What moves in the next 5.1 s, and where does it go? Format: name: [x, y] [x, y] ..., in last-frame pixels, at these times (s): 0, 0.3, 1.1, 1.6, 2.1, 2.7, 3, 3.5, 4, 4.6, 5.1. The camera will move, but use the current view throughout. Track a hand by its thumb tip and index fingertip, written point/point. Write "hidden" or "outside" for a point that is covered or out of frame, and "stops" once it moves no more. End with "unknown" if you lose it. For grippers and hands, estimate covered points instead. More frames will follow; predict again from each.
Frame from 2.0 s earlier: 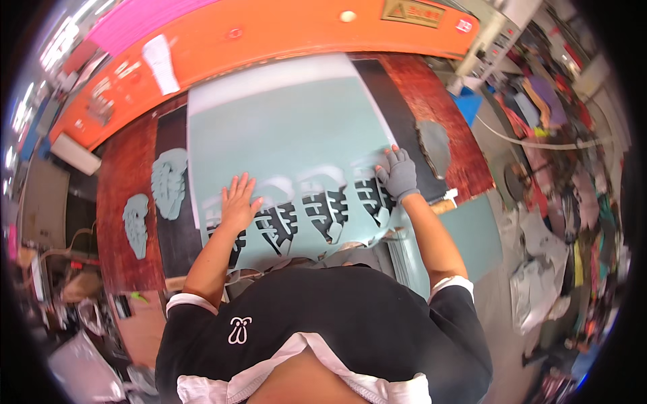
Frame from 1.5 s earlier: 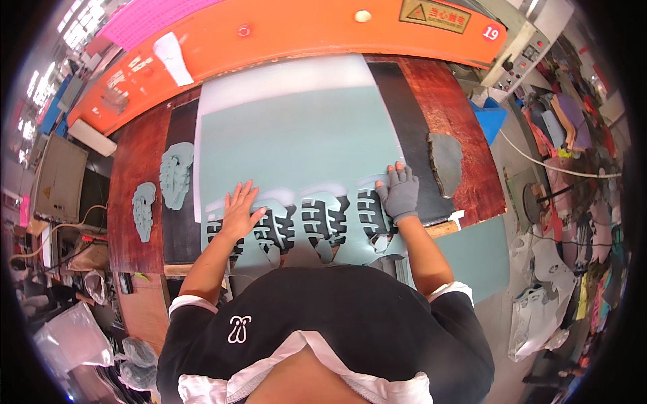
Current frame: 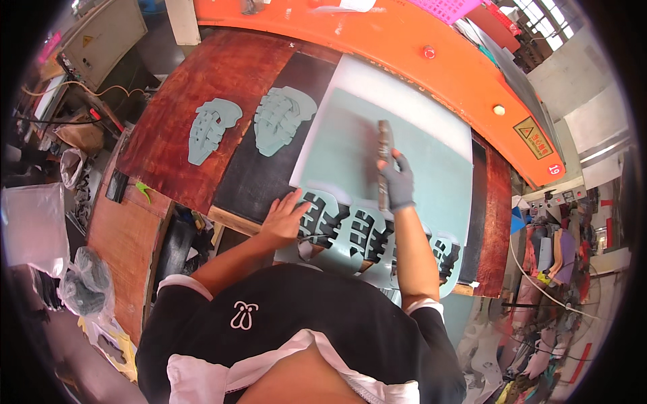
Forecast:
grey metal cutting die: [384, 162] [345, 131] [347, 140] [348, 140] [347, 142] [342, 151] stops
pale green sheet with cutouts: [379, 182] [379, 182] [379, 182] [379, 182] [379, 182] [385, 188] [382, 191] [383, 191] [383, 182] [363, 205] [363, 205]
left hand: [295, 222]/[307, 204] [299, 225]/[308, 207] [334, 118]/[333, 105] [334, 115]/[339, 107] [334, 120]/[336, 107] [306, 198]/[310, 179] [298, 212]/[299, 190] [303, 185]/[307, 168] [308, 169]/[313, 154] [274, 231]/[271, 229] [280, 212]/[267, 216]
right hand: [380, 166]/[390, 153] [330, 145]/[356, 133] [336, 187]/[360, 158] [337, 191]/[359, 162] [361, 186]/[381, 169] [418, 226]/[433, 221] [440, 238]/[444, 235] [419, 215]/[434, 204] [420, 202]/[436, 194] [443, 278]/[454, 281] [449, 251]/[460, 255]

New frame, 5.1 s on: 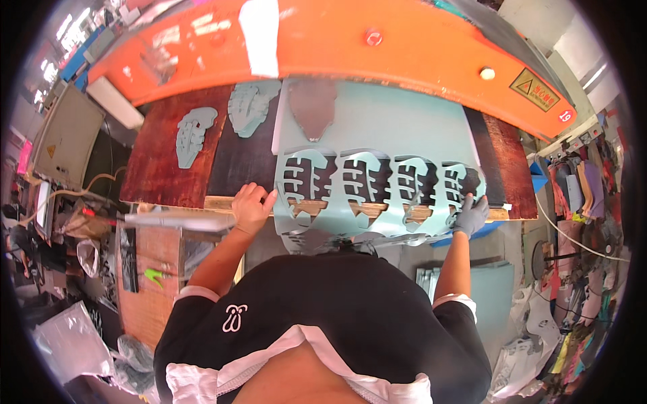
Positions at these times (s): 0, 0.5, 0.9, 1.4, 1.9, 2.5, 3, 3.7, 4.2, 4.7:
grey metal cutting die: [312, 105] [312, 105] [312, 105] [312, 105] [312, 105] [312, 105] [315, 246] [365, 263] [363, 267] [358, 272]
red wooden sliding table with black mat: [329, 136] [357, 172] [346, 172] [334, 171] [317, 233] [307, 320] stops
left hand: [273, 193]/[261, 202] [269, 181]/[258, 192] [266, 173]/[258, 181] [271, 168]/[261, 177] [272, 278]/[264, 288] [277, 326]/[272, 322] [288, 289]/[286, 276] [286, 289]/[286, 276] [327, 311]/[331, 296] [328, 311]/[332, 295]
right hand: [470, 195]/[484, 197] [505, 138]/[497, 142] [473, 174]/[474, 175] [473, 174]/[473, 176] [490, 251]/[483, 252] [407, 276]/[430, 259] [293, 287]/[315, 256] [342, 287]/[367, 263] stops

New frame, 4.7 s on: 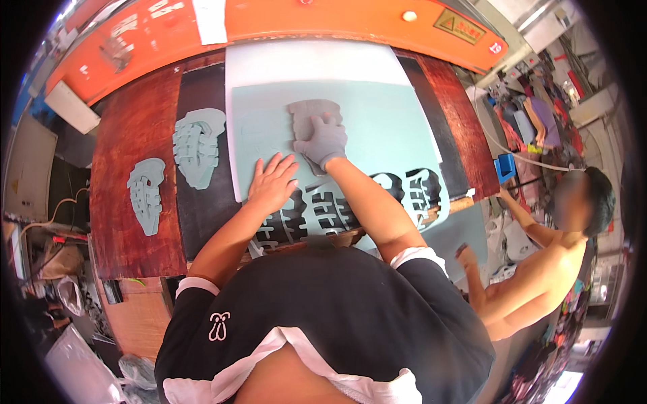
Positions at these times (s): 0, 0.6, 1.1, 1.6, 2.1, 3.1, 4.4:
red wooden sliding table with black mat: [293, 162] [293, 162] [293, 162] [300, 158] [297, 146] [332, 193] [307, 165]
left hand: [294, 183]/[295, 165] [283, 181]/[285, 162] [272, 177]/[276, 159] [235, 245]/[230, 233] [231, 234]/[230, 240] [215, 238]/[210, 242] [248, 260]/[245, 273]
right hand: [299, 145]/[317, 122] [370, 181]/[378, 168] [383, 149]/[396, 141] [439, 195]/[445, 193] [439, 181]/[446, 178] [431, 187]/[429, 188] [398, 159]/[407, 146]

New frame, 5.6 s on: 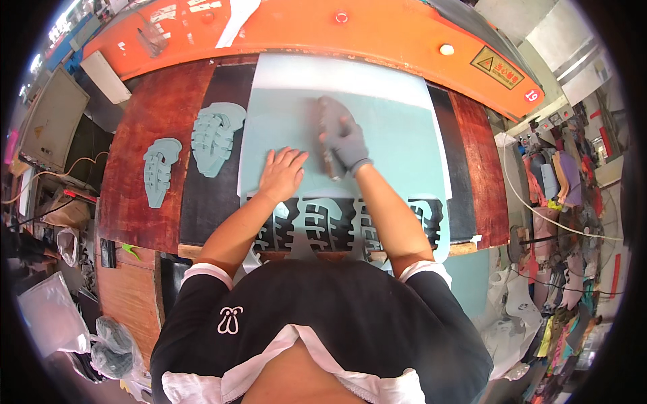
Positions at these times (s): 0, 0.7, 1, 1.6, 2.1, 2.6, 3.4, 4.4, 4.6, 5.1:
grey metal cutting die: [335, 133] [375, 143] [373, 143] [368, 150] [368, 150] hidden hidden [370, 274] [369, 276] [412, 280]
red wooden sliding table with black mat: [308, 162] [308, 162] [308, 162] [325, 169] [341, 185] [336, 211] [329, 212] [331, 265] stops
left hand: [300, 172]/[304, 155] [298, 172]/[304, 159] [298, 172]/[303, 159] [237, 235]/[231, 226] [231, 222]/[226, 230] [225, 219]/[222, 227] [231, 241]/[227, 248] [335, 324]/[336, 317] [347, 311]/[348, 303] [344, 313]/[351, 304]
right hand: [322, 134]/[342, 118] [355, 155]/[374, 136] [353, 155]/[375, 134] [440, 233]/[452, 232] [438, 206]/[450, 199] [447, 205]/[446, 203] [445, 223]/[444, 225] [351, 298]/[378, 272] [350, 301]/[377, 273] [413, 288]/[416, 263]

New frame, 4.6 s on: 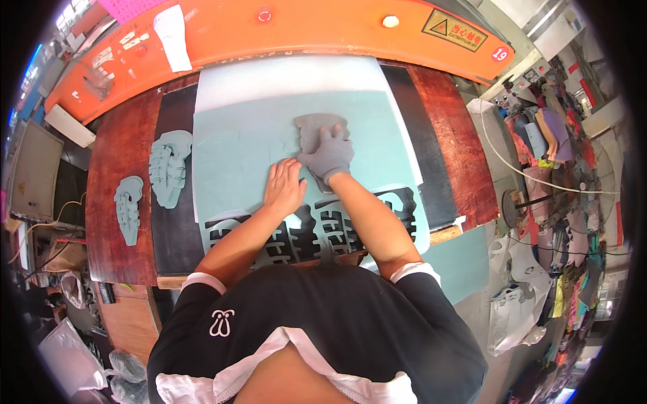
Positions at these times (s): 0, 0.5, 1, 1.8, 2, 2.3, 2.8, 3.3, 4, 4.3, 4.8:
grey metal cutting die: [321, 141] [367, 134] [369, 137] [366, 141] [366, 141] [366, 141] [366, 141] [366, 141] [366, 141] [366, 141] [361, 142]
red wooden sliding table with black mat: [291, 170] [291, 170] [291, 170] [291, 170] [293, 167] [295, 160] [296, 188] [311, 201] [310, 195] [299, 195] [291, 184]
left hand: [303, 182]/[300, 163] [300, 183]/[304, 167] [298, 181]/[303, 166] [248, 216]/[245, 196] [208, 252]/[198, 238] [208, 253]/[200, 246] [198, 241]/[194, 242] [192, 237]/[187, 235] [195, 234]/[190, 235] [203, 250]/[197, 251] [210, 262]/[203, 259]
right hand: [302, 159]/[326, 130] [366, 129]/[367, 118] [355, 150]/[370, 128] [416, 184]/[430, 175] [429, 220]/[437, 217] [427, 211]/[432, 209] [434, 192]/[431, 187] [416, 202]/[416, 202] [421, 203]/[421, 204] [424, 210]/[423, 211] [370, 165]/[388, 145]

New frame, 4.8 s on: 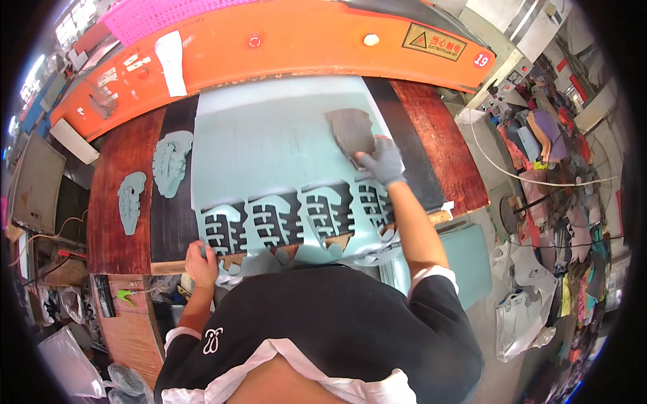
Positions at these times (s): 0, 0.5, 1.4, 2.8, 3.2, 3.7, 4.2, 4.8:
grey metal cutting die: [351, 133] [357, 131] [427, 160] stops
pale green sheet with cutouts: [288, 167] [288, 167] [291, 165] [274, 171] [282, 175] [280, 177] [294, 170] [289, 175]
white cutting board: [281, 89] [281, 89] [293, 83] [273, 88] stops
red wooden sliding table with black mat: [285, 172] [249, 182] stops
pale green cut shoe upper: hidden hidden hidden [224, 180] [264, 114] [268, 154] [272, 168] [279, 171]
left hand: [207, 247]/[201, 244] [205, 253]/[200, 250] [192, 226]/[193, 229] [210, 193]/[230, 184] [216, 198]/[228, 197] [208, 205]/[204, 201] [258, 217]/[270, 222] [260, 200]/[277, 198]
right hand: [359, 154]/[377, 136] [347, 137]/[363, 119] [390, 180]/[394, 172] [240, 200]/[232, 180] [278, 85]/[272, 91] [282, 170]/[277, 160] [285, 187]/[281, 182] [293, 156]/[296, 163]

